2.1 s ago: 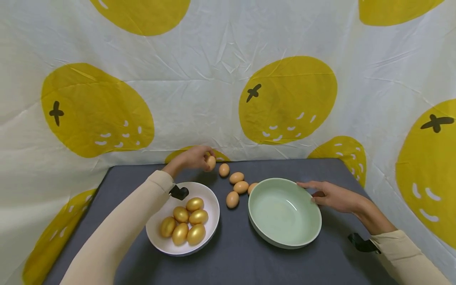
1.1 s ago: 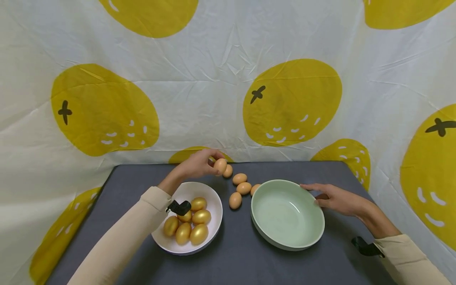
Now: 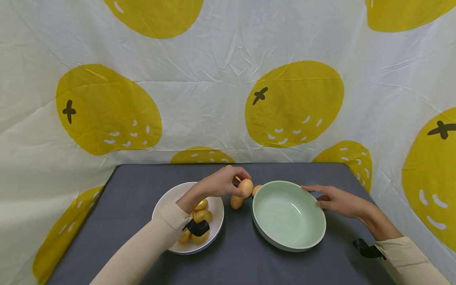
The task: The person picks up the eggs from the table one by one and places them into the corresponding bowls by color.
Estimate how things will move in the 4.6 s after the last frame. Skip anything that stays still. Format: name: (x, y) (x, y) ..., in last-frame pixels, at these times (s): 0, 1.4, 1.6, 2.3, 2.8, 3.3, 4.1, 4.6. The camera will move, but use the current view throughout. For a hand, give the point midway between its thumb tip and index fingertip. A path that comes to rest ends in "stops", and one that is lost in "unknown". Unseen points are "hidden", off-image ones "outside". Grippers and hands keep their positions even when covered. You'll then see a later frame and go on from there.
brown egg: (245, 188) (274, 211) (276, 214) (278, 225) (283, 231) stops
left hand: (253, 189) (281, 213) (283, 217) (283, 226) (280, 210) (264, 188) (247, 197) (245, 202)

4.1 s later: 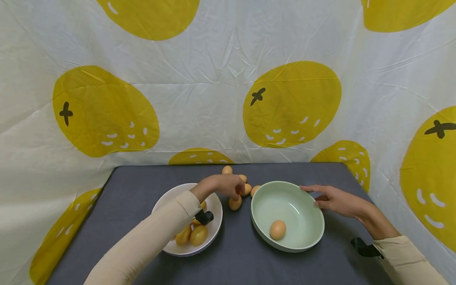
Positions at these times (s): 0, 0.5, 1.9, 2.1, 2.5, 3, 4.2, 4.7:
brown egg: (235, 203) (233, 205) (238, 192) (241, 190) (247, 188) (256, 194) (273, 213) (275, 219)
left hand: (245, 198) (244, 202) (246, 191) (249, 189) (255, 188) (264, 195) (280, 214) (283, 220)

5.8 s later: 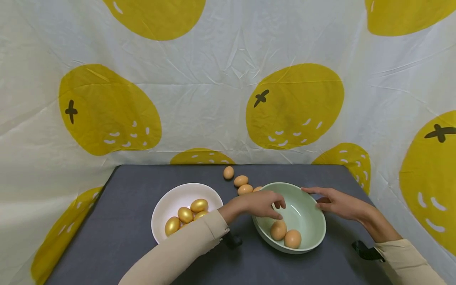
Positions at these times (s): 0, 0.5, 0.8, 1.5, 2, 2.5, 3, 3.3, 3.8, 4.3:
brown egg: (245, 190) (245, 190) (246, 191) (246, 191) (244, 193) (246, 202) (246, 203) (246, 207) (242, 209) (242, 196)
left hand: (288, 215) (271, 191) (265, 186) (256, 188) (254, 192) (252, 200) (254, 203) (253, 207) (244, 211) (246, 198)

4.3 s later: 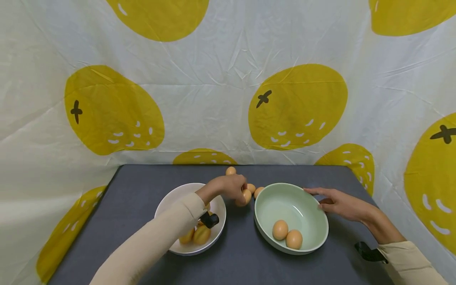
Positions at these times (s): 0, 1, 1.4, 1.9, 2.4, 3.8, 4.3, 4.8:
brown egg: (244, 196) (256, 188) (262, 193) (267, 200) (271, 206) (276, 220) (278, 225) (272, 228)
left hand: (248, 198) (263, 190) (269, 195) (275, 201) (279, 207) (284, 221) (285, 225) (284, 219)

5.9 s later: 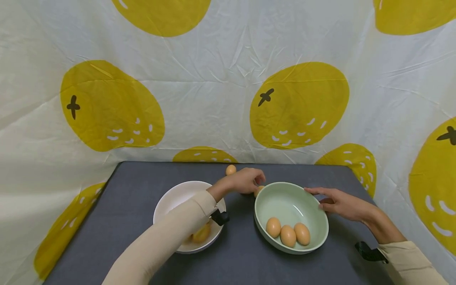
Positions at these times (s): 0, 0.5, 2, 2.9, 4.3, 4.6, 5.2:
brown egg: hidden hidden (246, 191) (247, 190) (262, 196) (267, 200) (270, 208)
left hand: (268, 186) (262, 184) (249, 191) (255, 189) (272, 197) (276, 201) (280, 209)

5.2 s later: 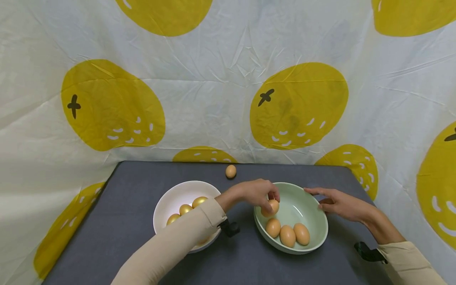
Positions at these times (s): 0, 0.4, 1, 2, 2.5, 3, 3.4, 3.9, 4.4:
brown egg: (270, 207) (272, 213) (272, 220) (276, 217) stops
brown egg: (258, 190) (258, 190) (258, 190) (258, 190) (258, 190) (256, 193) (255, 196) (252, 198) (253, 195)
left hand: (280, 209) (280, 215) (281, 220) (276, 188) (270, 184) (270, 189) (268, 193) (264, 196) (260, 196)

